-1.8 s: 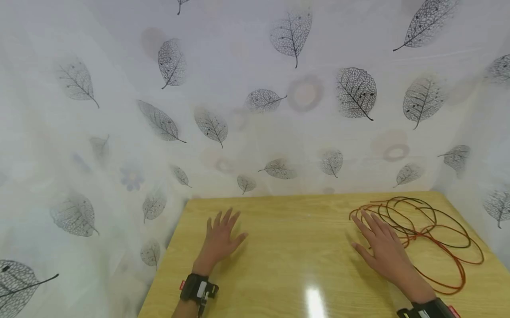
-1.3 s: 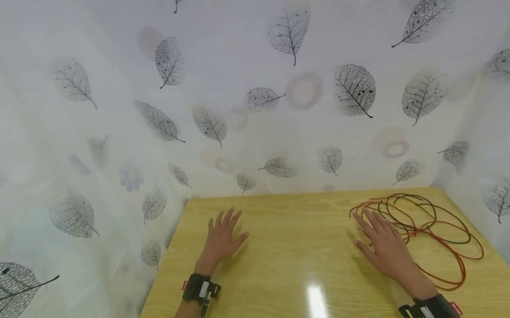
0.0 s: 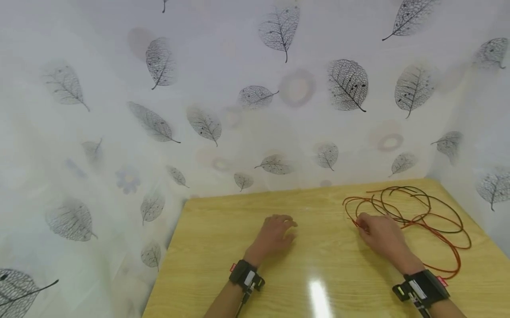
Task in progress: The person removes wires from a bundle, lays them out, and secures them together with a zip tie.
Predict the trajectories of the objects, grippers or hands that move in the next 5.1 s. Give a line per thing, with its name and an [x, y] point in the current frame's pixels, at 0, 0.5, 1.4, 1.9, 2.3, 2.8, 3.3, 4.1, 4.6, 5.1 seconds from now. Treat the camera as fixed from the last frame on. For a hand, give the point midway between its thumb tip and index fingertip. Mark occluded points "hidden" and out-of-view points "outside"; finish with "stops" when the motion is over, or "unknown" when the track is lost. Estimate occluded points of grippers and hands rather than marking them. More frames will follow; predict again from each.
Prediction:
long red wire: [409, 223] [389, 223] [355, 219] [340, 211] [331, 214] [321, 216] [314, 211] [307, 264] [307, 257] [308, 258]
left hand: [295, 231] [328, 229] [312, 225] [270, 227] [242, 232] [215, 232] [198, 229] [208, 254] [211, 254] [221, 239]
right hand: [358, 229] [338, 232] [333, 219] [354, 212] [360, 209] [367, 212] [377, 204] [401, 273] [399, 272] [382, 243]

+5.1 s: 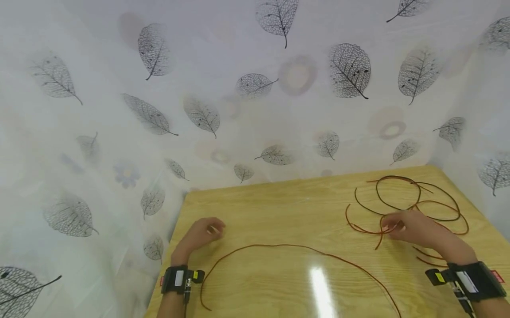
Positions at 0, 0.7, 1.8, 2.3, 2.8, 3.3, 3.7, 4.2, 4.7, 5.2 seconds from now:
red wire: [411, 217] [411, 219] [377, 228] [333, 201] [309, 214] [299, 239] stops
left hand: [223, 232] [252, 221] [297, 222] [257, 213] [232, 220] [227, 239] [230, 248] [234, 233] [253, 211] [280, 214]
right hand: [385, 233] [378, 226] [330, 213] [366, 203] [360, 217] [350, 245] [346, 255] [354, 230] [356, 227] [348, 215]

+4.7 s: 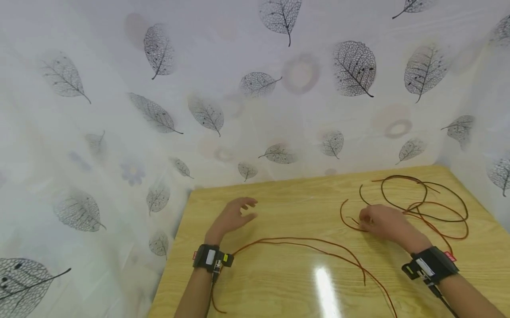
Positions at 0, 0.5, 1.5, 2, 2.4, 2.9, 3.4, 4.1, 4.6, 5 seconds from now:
red wire: [437, 203] [433, 206] [387, 210] [354, 191] [339, 184] [328, 180] [315, 217] [306, 239] stops
red wire: [406, 212] [406, 212] [406, 212] [406, 212] [406, 212] [406, 212] [406, 212] [406, 212] [406, 212] [389, 207]
left hand: [256, 209] [283, 213] [293, 208] [264, 201] [245, 197] [226, 200] [212, 227] [210, 243] [212, 234] [229, 212]
right hand: [360, 226] [352, 214] [334, 212] [382, 194] [391, 180] [394, 173] [376, 216] [365, 243] [368, 228] [376, 213]

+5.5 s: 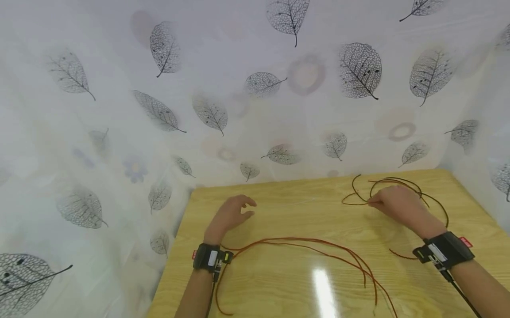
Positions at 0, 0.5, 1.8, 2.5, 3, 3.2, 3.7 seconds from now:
red wire: [386, 202] [361, 211] [318, 197] [305, 224] [303, 241] stops
left hand: [255, 210] [309, 203] [262, 204] [240, 227] [239, 241] [240, 243] [242, 230]
right hand: [369, 206] [330, 204] [366, 196] [363, 224] [360, 248] [359, 251] [367, 224]

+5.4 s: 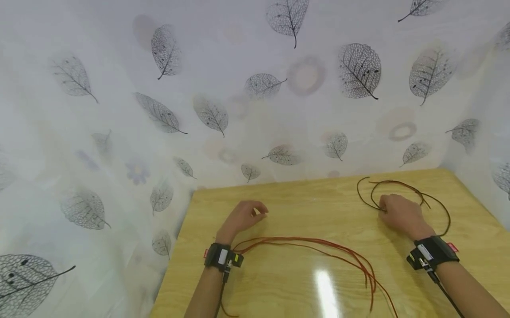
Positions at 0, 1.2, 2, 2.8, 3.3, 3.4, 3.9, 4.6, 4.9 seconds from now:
short black wire: [394, 209] [343, 205] [309, 199] [300, 236] [300, 236] stops
long black wire: [450, 220] [450, 220] [450, 220] [450, 220] [450, 220] [450, 220] [450, 220] [443, 222] [420, 218]
left hand: [267, 216] [309, 208] [272, 207] [259, 238] [259, 241] [259, 240] [261, 232] [273, 223] [283, 220]
right hand: [384, 212] [325, 205] [344, 198] [341, 243] [341, 244] [340, 244] [364, 216] [379, 214] [364, 207]

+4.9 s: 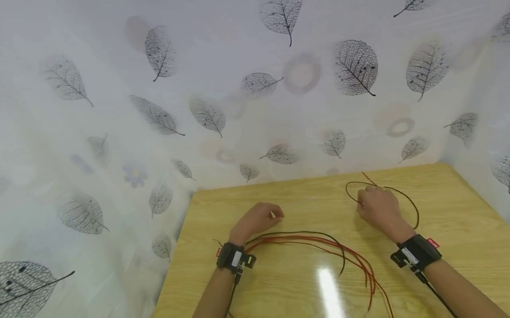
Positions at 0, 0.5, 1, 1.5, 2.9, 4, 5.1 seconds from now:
long black wire: [418, 216] [369, 215] [358, 202] [336, 187] [312, 231] stops
short red wire: [378, 187] [378, 187] [378, 187] [378, 187] [378, 187] [369, 195] [309, 207]
left hand: [283, 220] [316, 204] [310, 204] [278, 196] [247, 240] [262, 227] [289, 210]
right hand: [364, 205] [335, 206] [337, 201] [358, 189] [348, 238] [379, 211] [318, 211]

